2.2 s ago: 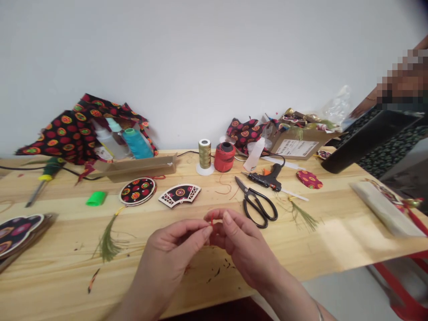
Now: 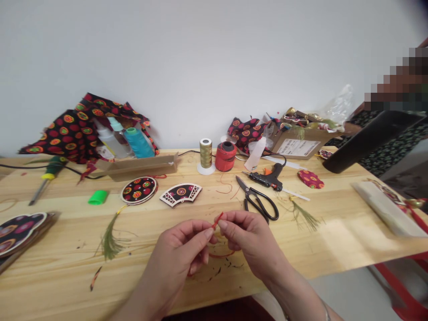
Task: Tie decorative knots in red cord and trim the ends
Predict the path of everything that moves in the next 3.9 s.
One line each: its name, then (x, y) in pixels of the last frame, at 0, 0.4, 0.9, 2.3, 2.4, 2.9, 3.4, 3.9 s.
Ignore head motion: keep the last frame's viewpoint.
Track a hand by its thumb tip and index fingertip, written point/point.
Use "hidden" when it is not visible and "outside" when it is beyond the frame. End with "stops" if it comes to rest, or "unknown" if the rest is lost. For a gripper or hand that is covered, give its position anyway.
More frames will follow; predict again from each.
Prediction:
left hand: (215, 228)/(217, 234) (215, 227)/(216, 233) (215, 227)/(216, 235) (217, 233)/(217, 237) (216, 234)/(216, 236) (219, 237)/(219, 235) (221, 251)/(220, 255) (218, 261)/(221, 265)
right hand: (218, 221)/(216, 226) (216, 225)/(215, 228) (216, 225)/(216, 228) (216, 225)/(218, 228) (216, 225)/(218, 227) (217, 222)/(220, 225) (224, 216)/(226, 224) (226, 211)/(229, 222)

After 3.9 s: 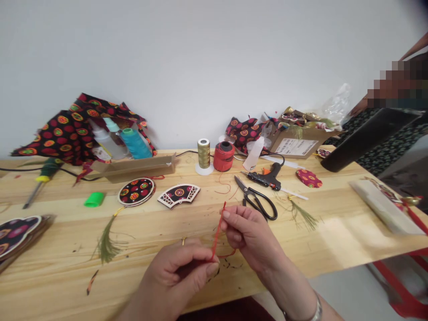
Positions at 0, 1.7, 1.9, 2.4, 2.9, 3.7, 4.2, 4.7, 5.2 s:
red cord: (216, 240) (241, 225) (221, 243) (217, 239) (217, 240) (217, 245) (213, 234) (202, 237) (201, 235)
left hand: (216, 263)/(219, 267) (178, 252)/(188, 246) (200, 228)/(210, 214) (216, 228)/(222, 227) (218, 234)/(219, 247) (217, 237)/(218, 250) (206, 223)/(209, 227) (202, 221)/(202, 231) (198, 221)/(197, 225)
right hand: (224, 212)/(227, 223) (241, 208)/(245, 219) (221, 226)/(227, 236) (215, 228)/(219, 233) (215, 234)/(220, 231) (216, 236)/(219, 236) (230, 235)/(225, 243) (211, 284)/(208, 289) (258, 212)/(250, 205)

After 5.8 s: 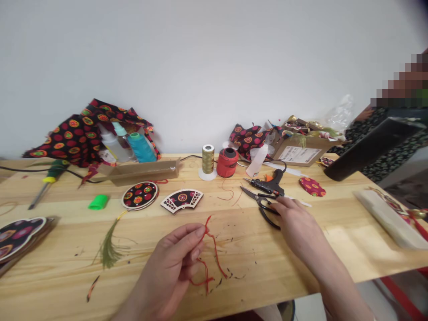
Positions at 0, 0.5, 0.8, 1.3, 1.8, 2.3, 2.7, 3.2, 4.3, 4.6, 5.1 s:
red cord: (207, 243) (214, 252) (217, 256) (219, 257) (218, 254) (219, 250) (224, 244) (227, 247) (221, 252) stops
left hand: (205, 229)/(205, 233) (217, 236)/(219, 245) (221, 239)/(226, 242) (222, 242)/(225, 250) (218, 238)/(221, 249) (218, 243)/(219, 239) (220, 250)/(220, 267) (227, 259)/(229, 271) (219, 242)/(223, 236) (221, 243)/(225, 250) (217, 243)/(220, 250)
right hand: (275, 212)/(266, 208) (215, 235)/(212, 233) (218, 235)/(216, 240) (220, 236)/(221, 243) (217, 239)/(220, 241) (223, 232)/(227, 238) (226, 225)/(227, 234) (227, 224)/(231, 238) (219, 235)/(224, 243) (218, 238)/(224, 243) (218, 239)/(221, 242)

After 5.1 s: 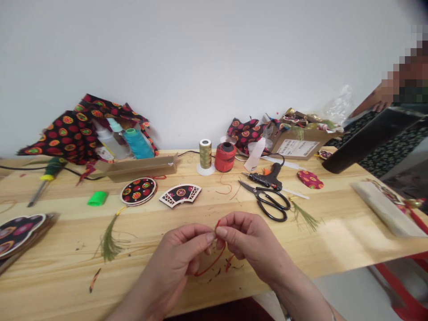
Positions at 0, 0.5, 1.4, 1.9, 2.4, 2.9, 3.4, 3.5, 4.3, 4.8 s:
red cord: (218, 243) (209, 233) (204, 238) (212, 244) (217, 245) (217, 241) (218, 244) (220, 244) (223, 242) (224, 237)
left hand: (215, 234)/(218, 241) (206, 224)/(210, 233) (205, 223)/(203, 231) (214, 230)/(217, 237) (217, 232)/(221, 243) (215, 233)/(218, 243) (217, 236)/(221, 246) (218, 235)/(222, 238) (228, 250)/(227, 264) (217, 245)/(222, 253)
right hand: (215, 230)/(218, 233) (223, 237)/(222, 250) (228, 251)/(227, 269) (214, 228)/(213, 231) (218, 227)/(221, 232) (219, 226)/(213, 233) (216, 231)/(220, 235) (218, 229)/(221, 235) (221, 226)/(224, 232) (224, 222)/(231, 232)

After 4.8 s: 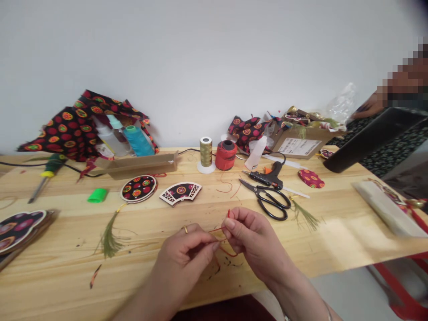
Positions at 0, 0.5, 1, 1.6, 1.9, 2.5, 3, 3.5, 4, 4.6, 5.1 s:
red cord: (224, 235) (235, 229) (223, 235) (223, 235) (223, 236) (220, 236) (211, 230) (204, 235) (214, 237) (218, 236) (218, 233)
left hand: (217, 242)/(222, 251) (177, 215)/(179, 218) (214, 228)/(223, 214) (219, 232)/(225, 234) (221, 233)/(225, 245) (216, 232)/(218, 240) (207, 221)/(210, 232) (205, 221)/(203, 229) (216, 228)/(217, 235) (216, 232)/(223, 234) (217, 230)/(220, 237)
right hand: (224, 220)/(231, 230) (236, 215)/(241, 225) (219, 227)/(224, 238) (219, 228)/(223, 231) (219, 232)/(223, 232) (221, 228)/(219, 233) (223, 246)/(218, 256) (212, 292)/(215, 296) (212, 229)/(212, 229) (217, 225)/(219, 230) (219, 221)/(216, 231)

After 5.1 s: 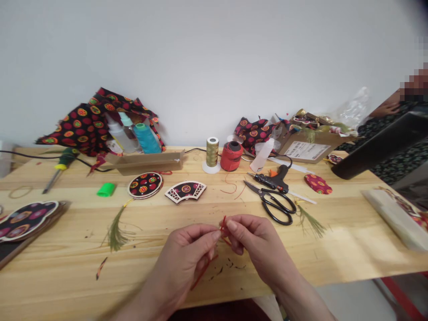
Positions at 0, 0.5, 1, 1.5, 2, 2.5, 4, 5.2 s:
red cord: (223, 234) (224, 238) (226, 235) (229, 234) (233, 230) (227, 233) (220, 235) (217, 234)
left hand: (222, 231)/(224, 238) (222, 232)/(226, 244) (224, 237)/(225, 248) (225, 246)/(230, 253) (201, 228)/(198, 239) (222, 235)/(229, 219) (217, 227)/(218, 236) (215, 230)/(215, 242)
right hand: (225, 221)/(221, 232) (222, 229)/(228, 236) (230, 224)/(231, 232) (228, 222)/(233, 231) (236, 219)/(242, 229) (227, 228)/(228, 238) (234, 232)/(228, 232) (220, 235)/(224, 245)

